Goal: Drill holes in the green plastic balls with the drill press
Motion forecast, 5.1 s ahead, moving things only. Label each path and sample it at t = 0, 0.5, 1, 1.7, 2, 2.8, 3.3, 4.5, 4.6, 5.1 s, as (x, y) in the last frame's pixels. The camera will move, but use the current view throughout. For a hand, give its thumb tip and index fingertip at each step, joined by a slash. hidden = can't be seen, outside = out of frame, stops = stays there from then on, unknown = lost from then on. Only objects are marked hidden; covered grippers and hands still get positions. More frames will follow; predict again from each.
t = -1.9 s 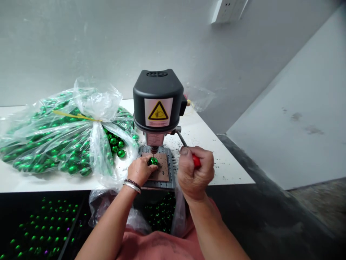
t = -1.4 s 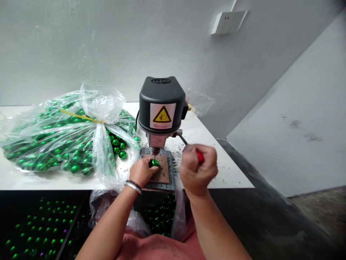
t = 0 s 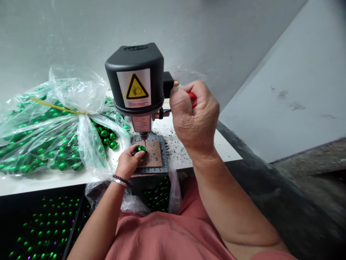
drill press lever with red knob: (191, 100) (192, 92) (189, 121) (188, 129) (186, 134) (186, 137) (191, 101) (185, 110) (186, 108) (187, 111)
shiny green plastic ball: (141, 150) (146, 150) (146, 150) (148, 150) (148, 150) (147, 150) (148, 171) (145, 218) (145, 224) hidden
left hand: (143, 152)/(142, 146) (149, 152)/(146, 143) (149, 153)/(146, 144) (149, 153)/(148, 145) (149, 153)/(148, 146) (149, 154)/(147, 146) (149, 178)/(145, 167) (145, 232)/(143, 199) (140, 214)/(138, 188) (116, 133)/(109, 126)
right hand: (176, 85)/(180, 104) (174, 81)/(182, 99) (174, 112)/(178, 121) (171, 125)/(174, 126) (171, 130)/(170, 130) (174, 129)/(175, 131) (175, 90)/(177, 103) (169, 100)/(175, 110) stops

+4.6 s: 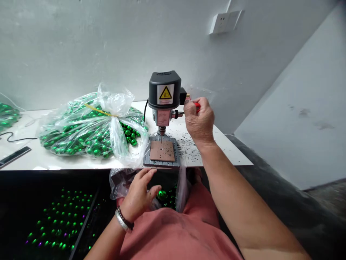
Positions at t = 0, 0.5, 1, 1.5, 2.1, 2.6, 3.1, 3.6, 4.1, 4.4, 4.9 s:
drill press lever with red knob: (196, 106) (197, 108) (197, 109) (198, 110) (198, 112) stops
shiny green plastic ball: hidden hidden hidden hidden hidden hidden (146, 144) (156, 149) (158, 146) stops
shiny green plastic ball: hidden hidden hidden hidden hidden hidden (141, 157) (154, 159) hidden hidden hidden
left hand: (158, 185)/(157, 169) (138, 132)/(132, 127) (121, 131)/(113, 125) (131, 130)/(128, 130) (139, 144)/(135, 138) (138, 137)/(136, 130) (143, 143)/(146, 143) (159, 149)/(157, 146) (160, 149)/(157, 142) (159, 149)/(159, 141) (160, 148)/(159, 139)

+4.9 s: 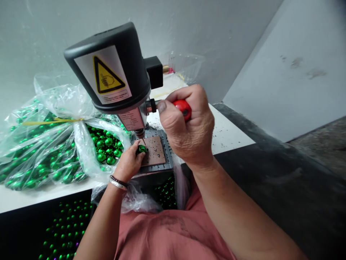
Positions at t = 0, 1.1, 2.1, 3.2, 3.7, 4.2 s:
drill press lever with red knob: (181, 109) (181, 110) (180, 129) (180, 96) (180, 100) (180, 104)
shiny green plastic ball: (142, 149) hidden (147, 148) (145, 161) hidden hidden
right hand: (163, 103)/(166, 107) (163, 107)/(166, 110) (165, 122)/(169, 128) (160, 84)/(168, 101) (158, 88)/(168, 101) (159, 92)/(169, 103)

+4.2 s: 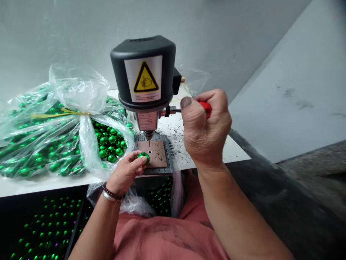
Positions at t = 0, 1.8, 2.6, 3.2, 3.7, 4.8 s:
drill press lever with red knob: (204, 109) (202, 115) (190, 141) (205, 91) (201, 99) (202, 113)
shiny green plastic ball: (144, 157) hidden (150, 149) (147, 153) hidden hidden
right hand: (187, 96)/(191, 107) (185, 106)/(189, 114) (179, 136)/(181, 135) (186, 82)/(191, 97) (181, 90)/(194, 103) (186, 104)/(191, 114)

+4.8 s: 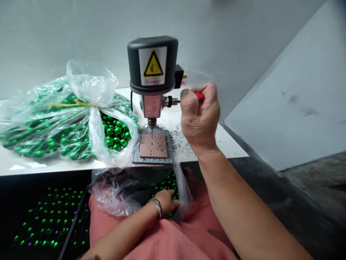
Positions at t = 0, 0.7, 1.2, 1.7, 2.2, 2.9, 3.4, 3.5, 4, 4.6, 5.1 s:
drill press lever with red knob: (198, 97) (198, 97) (197, 98) (198, 99) (199, 100) (196, 109) (195, 111) (196, 110) (193, 118) (199, 101) (199, 96)
shiny green plastic ball: hidden hidden (139, 139) (148, 142) (152, 140) (153, 140) (153, 140) (153, 140) (153, 141) (152, 141) (152, 155)
right hand: (186, 90)/(190, 99) (184, 89)/(187, 97) (184, 89)/(188, 98) (184, 91)/(188, 98) (186, 91)/(188, 99) (182, 102)/(186, 108) (182, 104)/(186, 109) (182, 105)/(186, 109) (182, 113)/(183, 113) (186, 97)/(186, 105) (185, 88)/(190, 98)

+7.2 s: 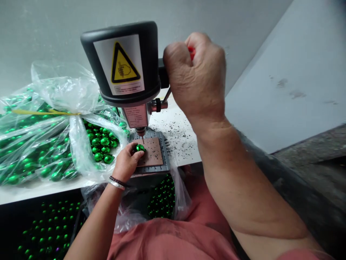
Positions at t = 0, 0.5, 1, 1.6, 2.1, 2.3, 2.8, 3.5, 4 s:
drill press lever with red knob: (191, 53) (193, 62) (188, 124) (184, 136) (192, 71) (193, 72) (192, 80) (192, 86) (192, 76)
shiny green plastic ball: (140, 149) (145, 147) (145, 148) (145, 148) (142, 157) (144, 194) hidden hidden hidden
shiny green plastic ball: hidden hidden hidden hidden hidden hidden hidden (128, 151) (141, 149)
left hand: (143, 152)/(140, 144) (148, 151)/(147, 141) (148, 152)/(146, 141) (148, 152)/(147, 142) (148, 163)/(146, 156) (135, 169)/(131, 155) (112, 163)/(114, 156) (130, 153)/(132, 146) (143, 153)/(142, 146)
right hand: (170, 40)/(189, 66) (171, 46)/(189, 71) (173, 118)/(176, 123) (170, 133)/(174, 133) (173, 57)/(179, 76) (172, 65)/(176, 80) (173, 71)/(180, 85) (174, 75)/(180, 89) (176, 64)/(186, 83)

